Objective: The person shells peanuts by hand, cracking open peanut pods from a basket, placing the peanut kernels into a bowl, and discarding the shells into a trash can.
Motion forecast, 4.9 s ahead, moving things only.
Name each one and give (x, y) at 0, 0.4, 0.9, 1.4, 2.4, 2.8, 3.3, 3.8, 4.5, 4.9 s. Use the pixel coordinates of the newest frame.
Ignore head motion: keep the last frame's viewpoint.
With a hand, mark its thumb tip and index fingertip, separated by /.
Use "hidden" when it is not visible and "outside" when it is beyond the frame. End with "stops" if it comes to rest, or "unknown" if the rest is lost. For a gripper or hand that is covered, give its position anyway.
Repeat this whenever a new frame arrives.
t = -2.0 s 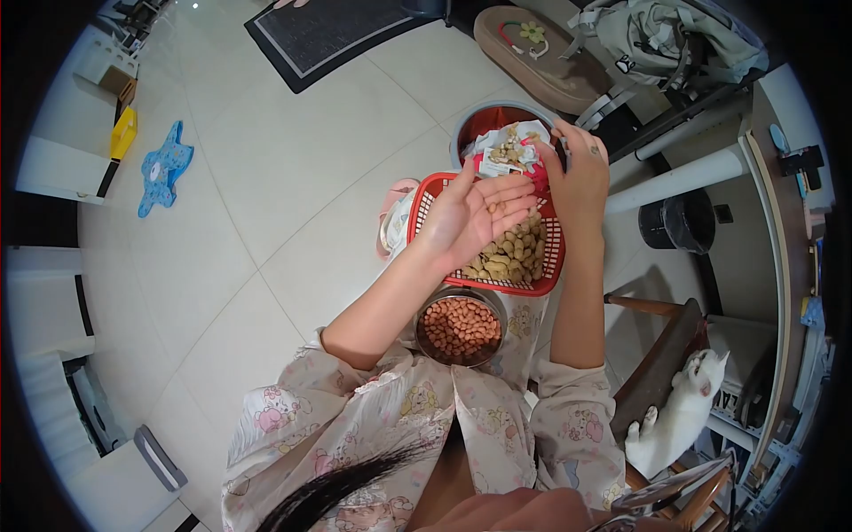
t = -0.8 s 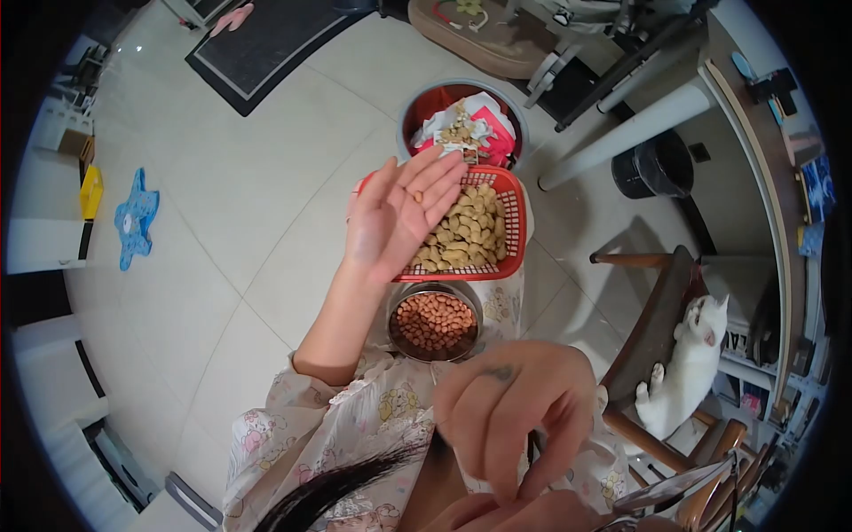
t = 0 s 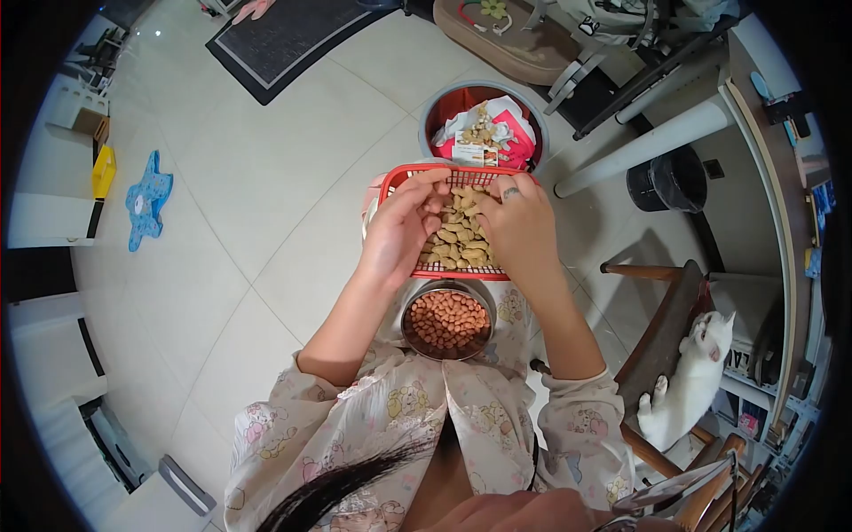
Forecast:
peanut pod: hidden (468, 204) (463, 201) (481, 199) (484, 198) (475, 196) (471, 186) hidden hidden hidden
left hand: (425, 187)/(445, 174) (440, 190)/(454, 183) (473, 210)/(481, 217) (477, 198)/(494, 210) (471, 192)/(480, 223) (460, 176)/(480, 207) (451, 170)/(471, 209) (429, 176)/(448, 184) (446, 189)/(459, 196) (452, 184)/(466, 197)
right hand: (483, 215)/(486, 204) (483, 214)/(488, 204) (471, 209)/(478, 201) (479, 192)/(482, 199) (496, 189)/(492, 201) (483, 203)/(488, 188) (484, 195)/(488, 175) (481, 242)/(484, 230) (482, 260)/(481, 244) (485, 227)/(485, 214)

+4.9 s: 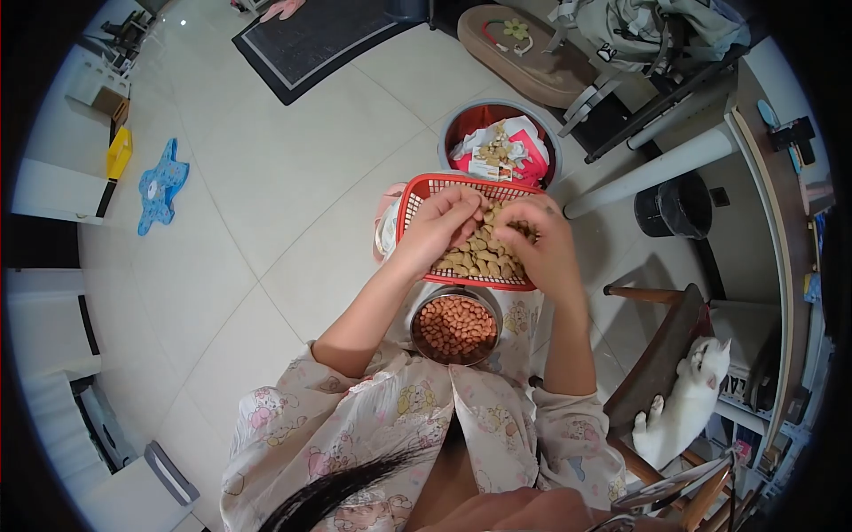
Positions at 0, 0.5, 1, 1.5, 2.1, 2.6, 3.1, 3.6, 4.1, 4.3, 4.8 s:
peanut pod: (494, 222) (496, 201) (499, 196) (489, 196) (478, 206) (501, 193) (500, 197) (499, 203) hidden hidden hidden
left hand: (472, 194)/(484, 207) (491, 207)/(498, 223) (488, 199)/(501, 210) (470, 188)/(487, 215) (472, 195)/(490, 202) (478, 191)/(493, 217) (489, 198)/(497, 206) (485, 203)/(485, 214) (475, 195)/(478, 201) (478, 197)/(472, 207) (444, 172)/(494, 196)
right hand: (499, 236)/(501, 225) (499, 203)/(501, 200) (495, 197)/(496, 194) (496, 199)/(489, 193) (498, 215)/(482, 193) (505, 202)/(500, 190) (504, 205)/(496, 195) (498, 209)/(497, 194) (518, 156)/(524, 146) (496, 202)/(501, 195) (523, 215)/(522, 213)

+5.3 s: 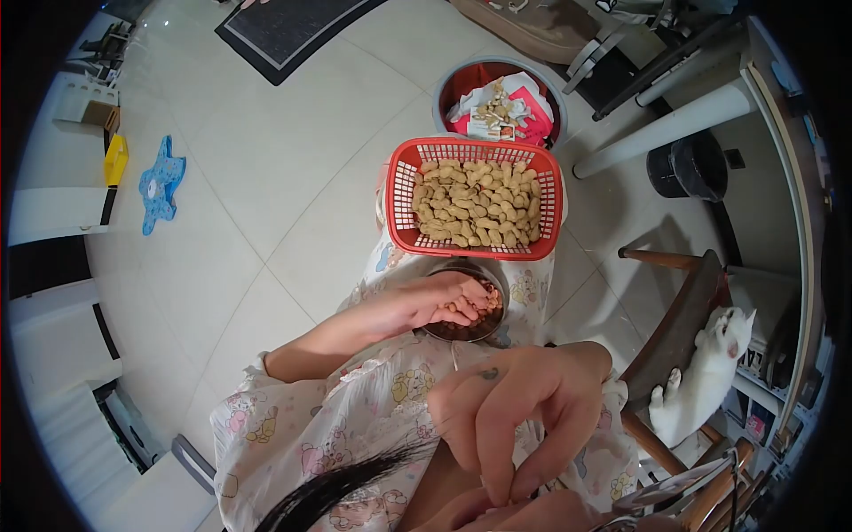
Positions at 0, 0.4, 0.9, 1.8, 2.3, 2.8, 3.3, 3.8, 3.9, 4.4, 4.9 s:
peanut pod: hidden hidden (483, 226) (486, 170) (481, 163) (473, 170) hidden hidden hidden hidden hidden
left hand: (457, 286)/(485, 294) (459, 293)/(477, 285) (440, 235)/(453, 239) (484, 171)/(498, 189) (471, 160)/(491, 181) (462, 155)/(478, 190) (457, 186)/(464, 184) (451, 231)/(458, 225) (448, 229)/(455, 223) (471, 180)/(470, 196) (469, 169)/(480, 189)
right hand: (516, 497)/(498, 496) (485, 248)/(489, 231) (493, 227)/(496, 215) (490, 174)/(494, 174) (491, 171)/(493, 159) (488, 187)/(483, 163) (524, 111)/(531, 80) (509, 169)/(513, 144) (502, 186)/(504, 169) (477, 204)/(483, 174) (481, 186)/(482, 163)

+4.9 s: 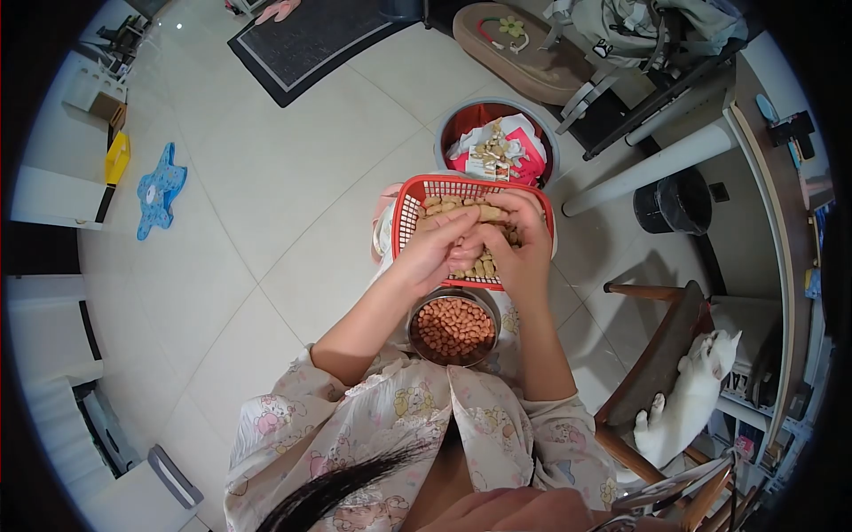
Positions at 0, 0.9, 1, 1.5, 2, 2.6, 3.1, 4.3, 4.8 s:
peanut pod: (490, 213) (495, 196) (494, 198) (479, 199) (481, 204) hidden hidden hidden hidden
peanut pod: hidden hidden hidden hidden hidden (495, 233) (498, 227) (489, 207) (488, 201)
left hand: (472, 207)/(481, 225) (487, 201)/(500, 214) (489, 203)/(504, 218) (464, 191)/(481, 214) (471, 194)/(487, 221) (495, 245)/(479, 235) (492, 235)/(488, 237) (483, 208)/(494, 217) (484, 201)/(504, 210)
right hand: (483, 223)/(484, 202) (500, 202)/(503, 193) (497, 206)/(498, 195) (492, 209)/(490, 189) (485, 212)/(483, 193) (512, 206)/(516, 195) (516, 225)/(519, 216) (491, 209)/(493, 213) (493, 204)/(486, 200)

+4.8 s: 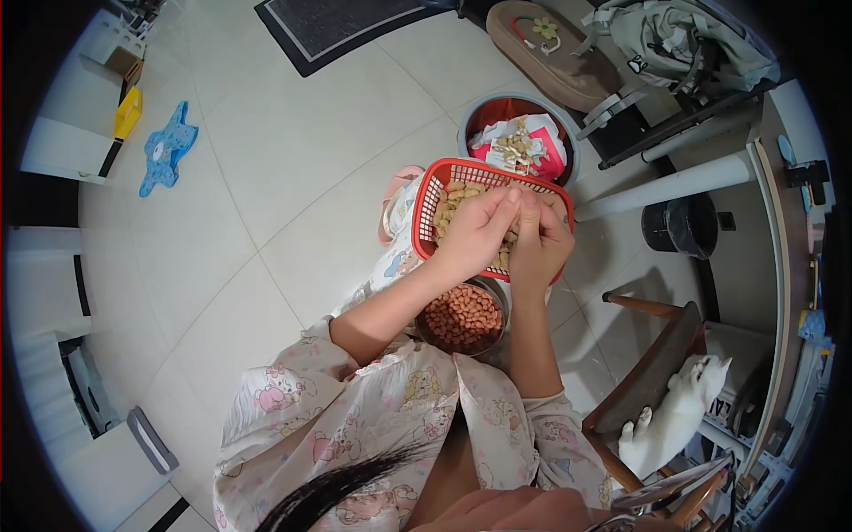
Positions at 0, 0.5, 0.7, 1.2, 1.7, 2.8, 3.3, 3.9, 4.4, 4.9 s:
peanut pod: (520, 193) (515, 201) (513, 202) (502, 202) hidden hidden hidden hidden hidden hidden
peanut pod: hidden hidden hidden hidden hidden (520, 212) (523, 206) (514, 197) (510, 200) (489, 185)
left hand: (519, 192)/(535, 204) (505, 188)/(516, 218) (499, 179)/(509, 213) (496, 181)/(507, 210) (469, 173)/(495, 192) (509, 207)/(509, 223) (514, 208)/(525, 219) (512, 196)/(514, 218) (496, 186)/(493, 227) (476, 177)/(469, 212)
right hand: (525, 196)/(518, 192) (523, 200)/(510, 194) (522, 200)/(513, 190) (508, 210)/(506, 190) (545, 166)/(552, 157) (508, 214)/(514, 210) (524, 209)/(527, 209) (520, 203)/(519, 199) (523, 204)/(514, 195) (577, 246)/(559, 234)

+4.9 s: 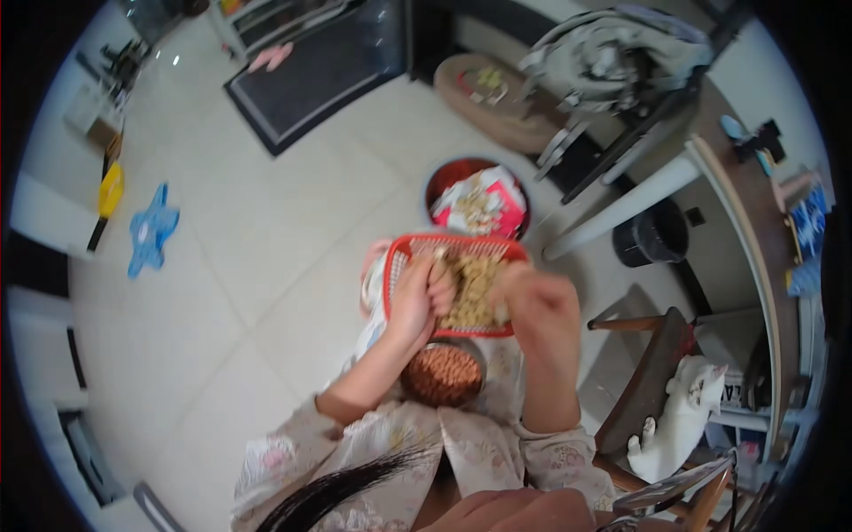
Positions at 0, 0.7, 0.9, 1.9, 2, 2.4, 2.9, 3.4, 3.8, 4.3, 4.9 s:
peanut pod: (441, 255) (449, 262) (448, 261) (454, 260) (460, 257) (535, 468) (608, 497) hidden hidden hidden hidden
left hand: (429, 251)/(427, 283) (438, 253)/(433, 288) (439, 253)/(434, 287) (444, 250)/(437, 288) (434, 246)/(430, 285) (434, 249)/(428, 286) (430, 250)/(424, 287) (413, 268)/(419, 270) (460, 270)/(456, 258) (471, 265)/(462, 263) (456, 263)/(457, 280)
right hand: (512, 300)/(495, 293) outside outside/(639, 526) (467, 258)/(461, 252) (473, 256)/(467, 251) (545, 442)/(531, 420) (626, 483)/(634, 489) (496, 190)/(497, 164) (458, 375)/(426, 346) (455, 361)/(436, 328) (467, 285)/(471, 265)

